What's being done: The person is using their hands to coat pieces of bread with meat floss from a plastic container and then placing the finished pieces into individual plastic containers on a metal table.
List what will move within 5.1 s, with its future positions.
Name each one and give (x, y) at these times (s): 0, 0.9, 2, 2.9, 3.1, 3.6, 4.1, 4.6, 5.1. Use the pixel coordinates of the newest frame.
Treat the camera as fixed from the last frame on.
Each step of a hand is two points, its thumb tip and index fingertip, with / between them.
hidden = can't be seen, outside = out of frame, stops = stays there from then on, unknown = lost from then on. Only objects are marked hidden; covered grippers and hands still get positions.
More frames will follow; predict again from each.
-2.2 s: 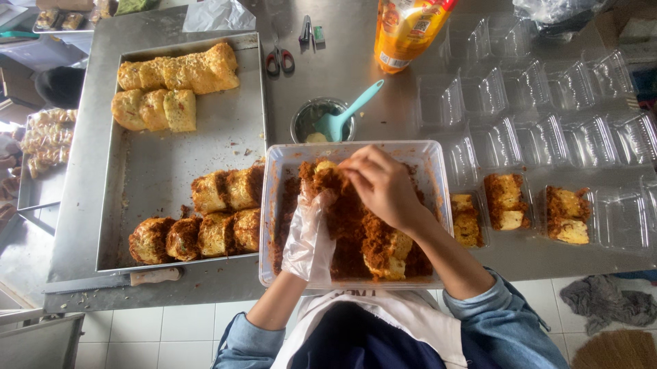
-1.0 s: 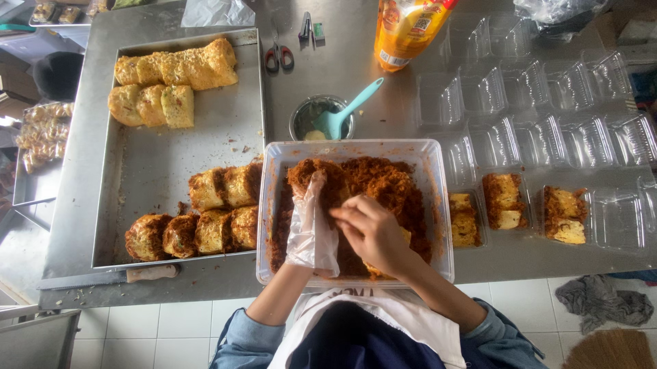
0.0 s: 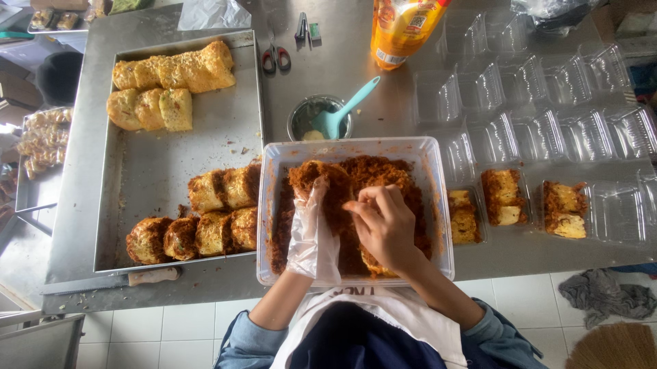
floss-coated bread roll piece: (320, 186) (323, 189) (345, 190) (343, 217) (340, 212) (336, 217) (337, 201) stops
left hand: (311, 203)/(321, 185) (319, 202)/(300, 186) (308, 186)/(313, 179) (336, 185)/(342, 175) (324, 177)/(325, 169) (332, 192)/(328, 173) (349, 208)/(339, 173) (326, 207)/(326, 196) (315, 224)/(322, 196)
right hand: (349, 203)/(351, 205) (342, 183)/(342, 176) (356, 203)/(358, 170) (347, 222)/(346, 184) (351, 217)/(351, 185) (346, 225)/(341, 202) (339, 228)/(346, 184) (340, 230)/(332, 213) (348, 213)/(347, 178)

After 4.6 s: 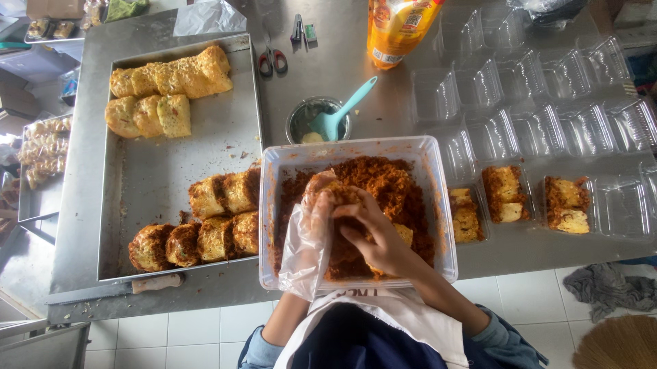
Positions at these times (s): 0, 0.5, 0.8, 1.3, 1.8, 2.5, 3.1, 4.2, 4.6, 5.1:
floss-coated bread roll piece: (340, 207) (338, 205) (335, 200) (327, 207) (318, 203) (315, 203) (347, 184) (375, 197) (354, 204) (354, 212)
left hand: (325, 208)/(325, 197) (315, 226)/(321, 197) (321, 218)/(317, 190) (301, 200)/(295, 178) (301, 189)/(304, 178) (296, 197)/(298, 185) (299, 207)/(300, 176) (319, 228)/(314, 208) (345, 206)/(335, 176) (352, 201)/(350, 186)
right hand: (340, 232)/(331, 215) (347, 214)/(345, 179) (335, 192)/(337, 168) (354, 194)/(352, 175) (324, 242)/(332, 186) (328, 236)/(329, 201) (334, 216)/(364, 153) (379, 202)/(381, 162) (352, 223)/(369, 170) (352, 228)/(365, 172)

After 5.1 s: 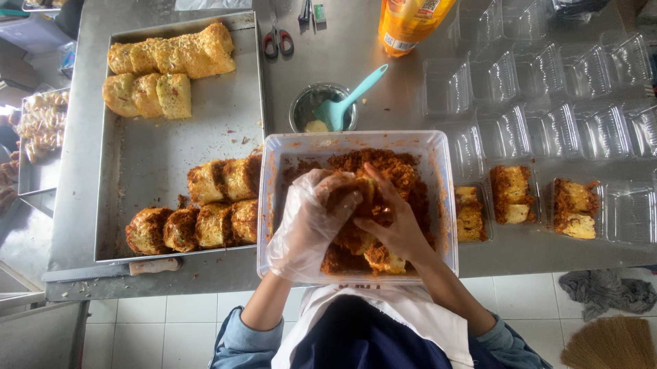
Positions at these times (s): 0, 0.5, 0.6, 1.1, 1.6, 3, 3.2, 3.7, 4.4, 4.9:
floss-coated bread roll piece: (358, 208) (358, 211) (356, 210) (339, 198) (339, 202) (339, 200) (337, 202) (340, 203) (307, 198) (372, 205)
left hand: (357, 197)/(355, 181) (324, 197)/(324, 174) (327, 208)/(330, 182) (306, 195)/(323, 186) (321, 230)/(307, 190) (333, 218)/(335, 195) (332, 222)/(344, 195) (332, 218)/(337, 194) (296, 209)/(303, 190) (357, 226)/(337, 188)
right hand: (355, 224)/(371, 166) (364, 220)/(367, 167) (360, 220)/(367, 166) (326, 230)/(335, 204) (355, 176)/(357, 174) (339, 213)/(340, 204) (347, 198)/(345, 186) (344, 208)/(344, 196) (319, 241)/(316, 215) (356, 239)/(367, 158)

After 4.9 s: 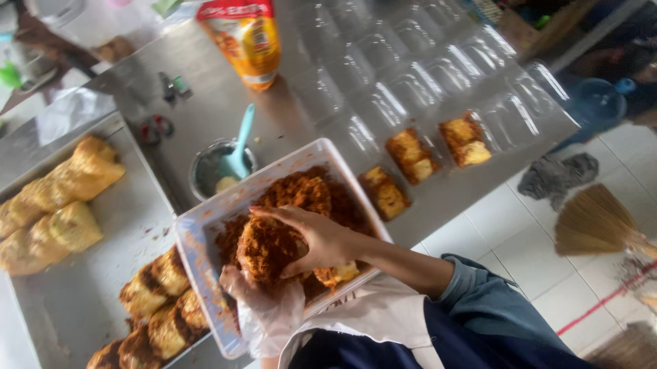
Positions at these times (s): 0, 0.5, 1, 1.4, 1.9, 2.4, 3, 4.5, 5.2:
floss-coated bread roll piece: (269, 247) (489, 133) (484, 123) (497, 134) stops
floss-coated bread roll piece: (311, 193) (311, 193) (311, 193) (311, 193) (317, 207) (311, 204) (314, 197) (312, 207) (320, 201)
left hand: (274, 269)/(247, 242) (193, 275)/(212, 218) (178, 296)/(188, 246) (282, 258)/(278, 229) (304, 195)/(305, 197) (281, 231)/(272, 231) (290, 200)/(291, 188) (301, 222)/(291, 209) (324, 201)/(333, 195)
right hand: (288, 278)/(256, 205) (491, 150)/(509, 99) (481, 143)/(487, 101) (438, 144)/(446, 112) (338, 205)/(327, 192) (327, 188)/(317, 187) (324, 175)/(319, 171) (330, 183)/(313, 181) (344, 163)/(330, 154)

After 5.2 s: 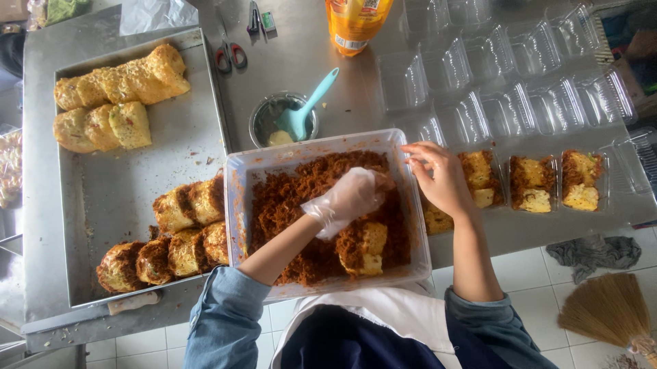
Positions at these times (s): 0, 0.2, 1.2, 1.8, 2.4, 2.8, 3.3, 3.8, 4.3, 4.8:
floss-coated bread roll piece: (374, 190) (368, 183) (367, 178) (371, 183) (334, 181) (334, 194) (275, 216) (275, 221) (286, 212) (282, 212)
left hand: (377, 191)/(387, 188) (364, 177)/(379, 174) (367, 166)/(370, 150) (372, 189)/(370, 166) (336, 181)/(326, 152) (305, 191)/(324, 173) (263, 214)/(268, 205) (257, 219)/(261, 208) (277, 197)/(276, 181) (251, 202)/(273, 187)
right hand: (413, 160)/(402, 147) (416, 161)/(405, 148) (428, 165)/(420, 154) (430, 171)/(423, 159) (385, 200)/(389, 164) (343, 226)/(376, 161) (346, 184)/(323, 166) (333, 196)/(326, 185) (316, 192)/(299, 178) (286, 201)/(274, 182)

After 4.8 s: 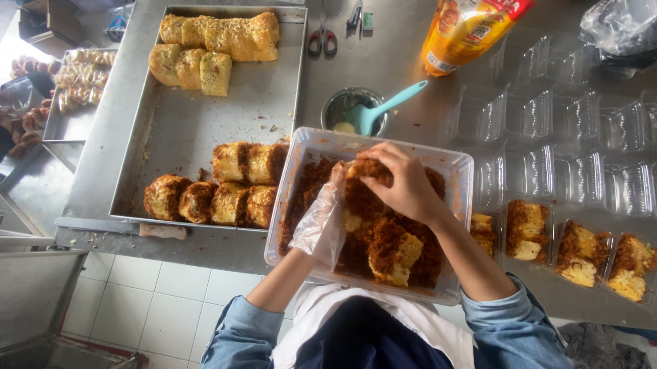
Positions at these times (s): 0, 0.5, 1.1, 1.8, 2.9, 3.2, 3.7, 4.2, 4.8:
floss-coated bread roll piece: (360, 190) (364, 189) (360, 180) (371, 168) (368, 180) (374, 171) (375, 174) (367, 170) (363, 169)
left hand: (337, 168)/(348, 165) (342, 170)/(362, 165) (335, 162)/(346, 154) (342, 155)/(361, 153) (349, 163)/(357, 170) (360, 171)/(358, 156) (353, 155)/(373, 153) (341, 154)/(356, 149) (346, 157)/(360, 146)
right hand: (362, 182)/(358, 160) (370, 200)/(369, 185) (365, 217)/(362, 199) (361, 207)/(358, 194) (377, 201)/(373, 192) (373, 210)/(368, 200) (380, 181)/(379, 166) (364, 210)/(351, 198) (390, 182)/(383, 165)

